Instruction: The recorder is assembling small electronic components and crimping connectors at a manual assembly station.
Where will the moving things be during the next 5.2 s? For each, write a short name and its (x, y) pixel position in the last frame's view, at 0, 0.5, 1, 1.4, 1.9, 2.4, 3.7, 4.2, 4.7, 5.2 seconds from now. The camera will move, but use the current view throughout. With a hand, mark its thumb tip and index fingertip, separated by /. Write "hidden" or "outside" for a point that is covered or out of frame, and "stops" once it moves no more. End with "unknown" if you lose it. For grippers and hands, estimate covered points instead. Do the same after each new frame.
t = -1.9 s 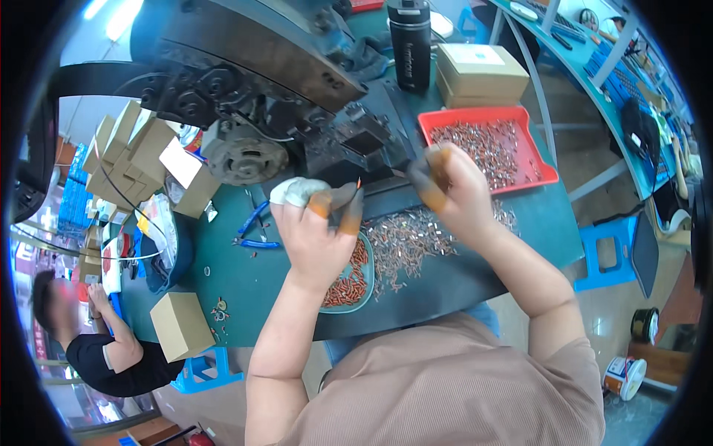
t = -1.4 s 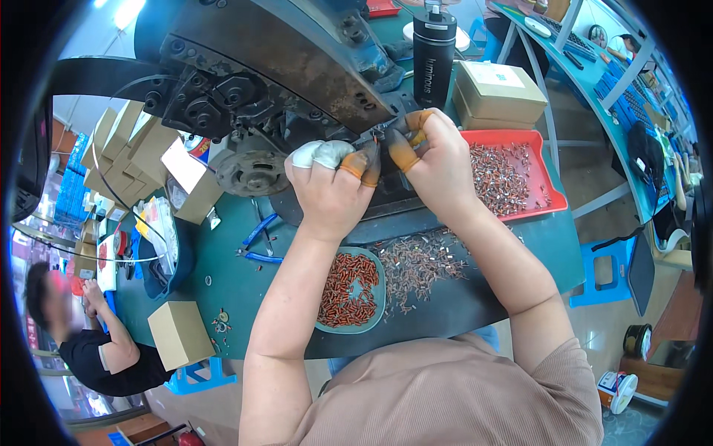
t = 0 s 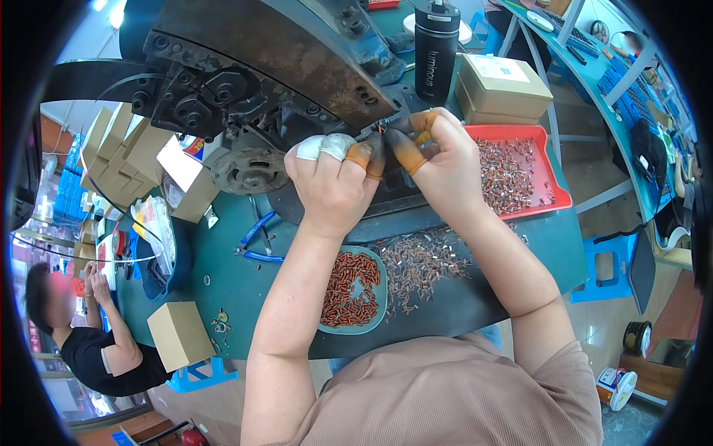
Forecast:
small copper coil component: (381, 129) (375, 152) hidden hidden hidden hidden hidden hidden hidden hidden
small copper coil component: hidden hidden hidden hidden hidden (380, 304) (378, 148) (380, 131) stops
left hand: (372, 151)/(365, 148) (365, 174)/(365, 166) (357, 269)/(349, 262) (330, 283)/(327, 270) (359, 301)/(352, 281) (380, 314)/(369, 301) (369, 161)/(363, 155) (371, 158)/(368, 150) stops
right hand: (396, 138)/(407, 127) (388, 155)/(393, 148) (473, 211)/(470, 199) (369, 285)/(363, 274) (371, 289)/(371, 289) (481, 286)/(479, 274) (402, 137)/(415, 127) (401, 137)/(411, 124) (399, 138)/(410, 129) (399, 143)/(409, 133)

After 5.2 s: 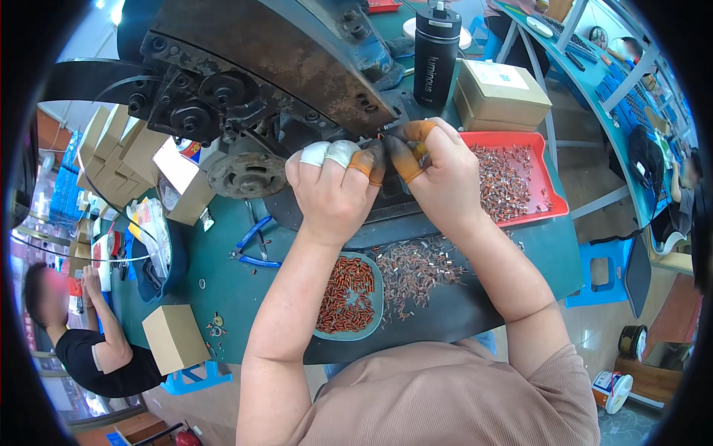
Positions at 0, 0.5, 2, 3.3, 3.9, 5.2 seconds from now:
blue-handled cutting pliers: (251, 248) (251, 248) (254, 238) (284, 292) (290, 296) (294, 297)
small copper coil component: (379, 135) (378, 135) hidden (275, 295) (279, 298) (278, 301)
left hand: (373, 162)/(366, 154) (372, 162)/(364, 156) (263, 305)/(261, 293) (276, 306)/(269, 295) (280, 308)/(273, 297) (279, 312)/(274, 301)
right hand: (397, 150)/(408, 140) (389, 144)/(400, 134) (270, 249)/(246, 220) (305, 301)/(276, 274) (314, 302)/(282, 278) (319, 303)/(293, 282)

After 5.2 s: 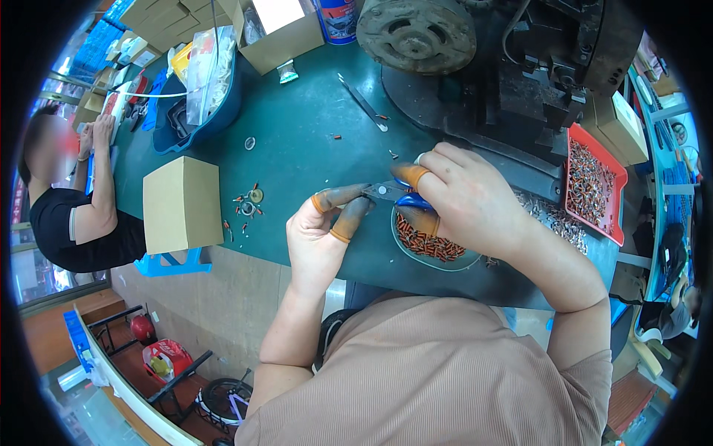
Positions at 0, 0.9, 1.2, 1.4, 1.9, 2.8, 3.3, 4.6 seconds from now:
blue-handled cutting pliers: (400, 194) (313, 142) (321, 136) (327, 131) stops
left hand: (361, 206)/(361, 190) (325, 206)/(323, 191) (321, 199)/(319, 187) (354, 222)/(343, 214) (461, 257)/(465, 231) (431, 201)/(435, 189) (441, 226)/(448, 206) (439, 240)/(436, 225)
right hand: (420, 213)/(409, 175) (320, 154)/(320, 133) (320, 153)/(323, 134) (380, 237)/(372, 202) (557, 226)/(565, 221) (546, 229)/(551, 215) (466, 220)/(455, 212) (535, 285)/(545, 272)

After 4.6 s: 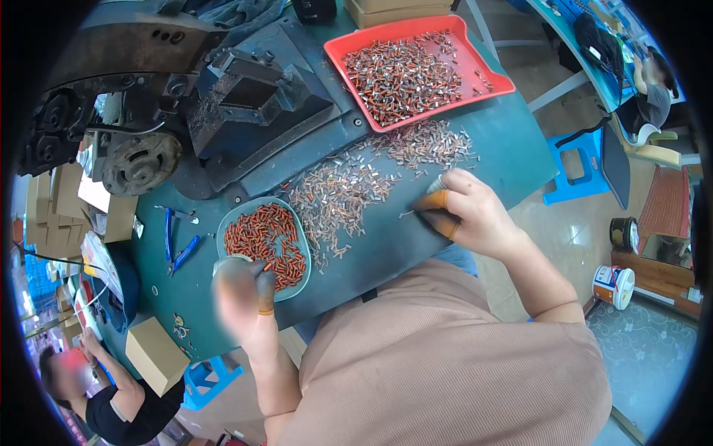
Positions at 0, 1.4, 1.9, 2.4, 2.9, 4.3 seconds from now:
small copper coil component: hidden (233, 80) (244, 66) (243, 64) (243, 64) hidden
left hand: (274, 274)/(256, 269) (235, 103)/(216, 100) (244, 99)/(231, 94) (244, 100)/(232, 91) (247, 101)/(234, 92) (269, 234)/(262, 227)
right hand: (431, 221)/(423, 205) (263, 65)/(265, 53) (257, 66)/(264, 56) (257, 66)/(267, 56) (265, 66)/(268, 56) (353, 176)/(340, 161)

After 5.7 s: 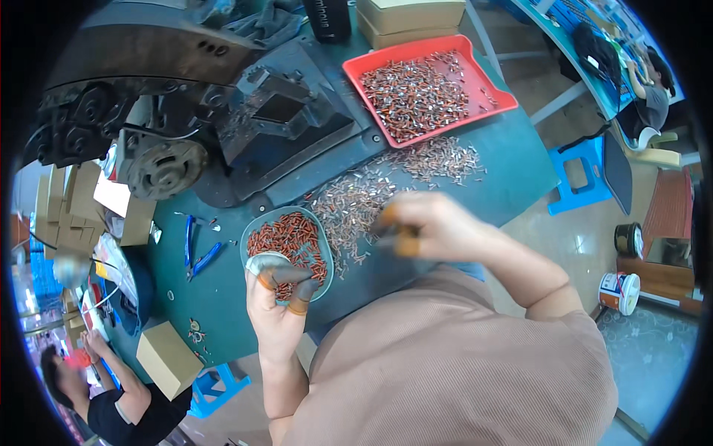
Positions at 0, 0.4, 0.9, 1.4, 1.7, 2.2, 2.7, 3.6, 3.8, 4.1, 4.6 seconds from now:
small copper coil component: hidden (328, 274) (324, 223) (266, 99) (269, 86) (269, 82) (266, 82) hidden hidden hidden hidden
left hand: (315, 283)/(303, 275) (330, 279)/(318, 274) (321, 237)/(307, 228) (265, 121)/(248, 118) (267, 118)/(256, 113) (272, 114)/(258, 108) (270, 112)/(254, 108) (294, 254)/(269, 231) (282, 241)/(271, 235) (284, 252)/(274, 237) (279, 266)/(269, 243)
right hand: (391, 242)/(384, 230) (423, 194)/(420, 184) (391, 164)/(400, 151) (284, 82)/(295, 67) (289, 83)/(295, 64) (294, 85)/(298, 64) (285, 86)/(292, 69) (425, 92)/(425, 71) (397, 130)/(393, 107) (344, 205)/(333, 188) (283, 261)/(280, 257)

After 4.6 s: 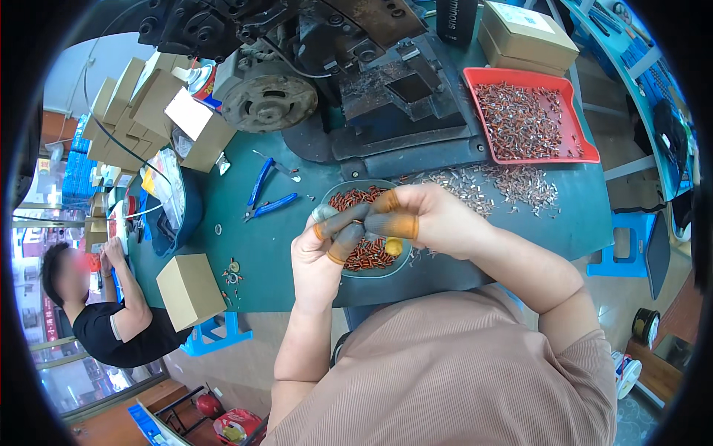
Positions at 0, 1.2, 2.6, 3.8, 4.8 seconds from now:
small copper coil component: hidden (416, 235) (423, 222) (405, 68) (405, 58)
left hand: (362, 233)/(361, 208) (414, 244)/(403, 226) (414, 229)/(408, 217) (396, 91)/(390, 80) (403, 85)/(392, 71)
right hand: (371, 229)/(365, 225) (504, 227)/(500, 215) (503, 252)/(513, 244) (422, 64)/(423, 60) (420, 62)/(420, 57)

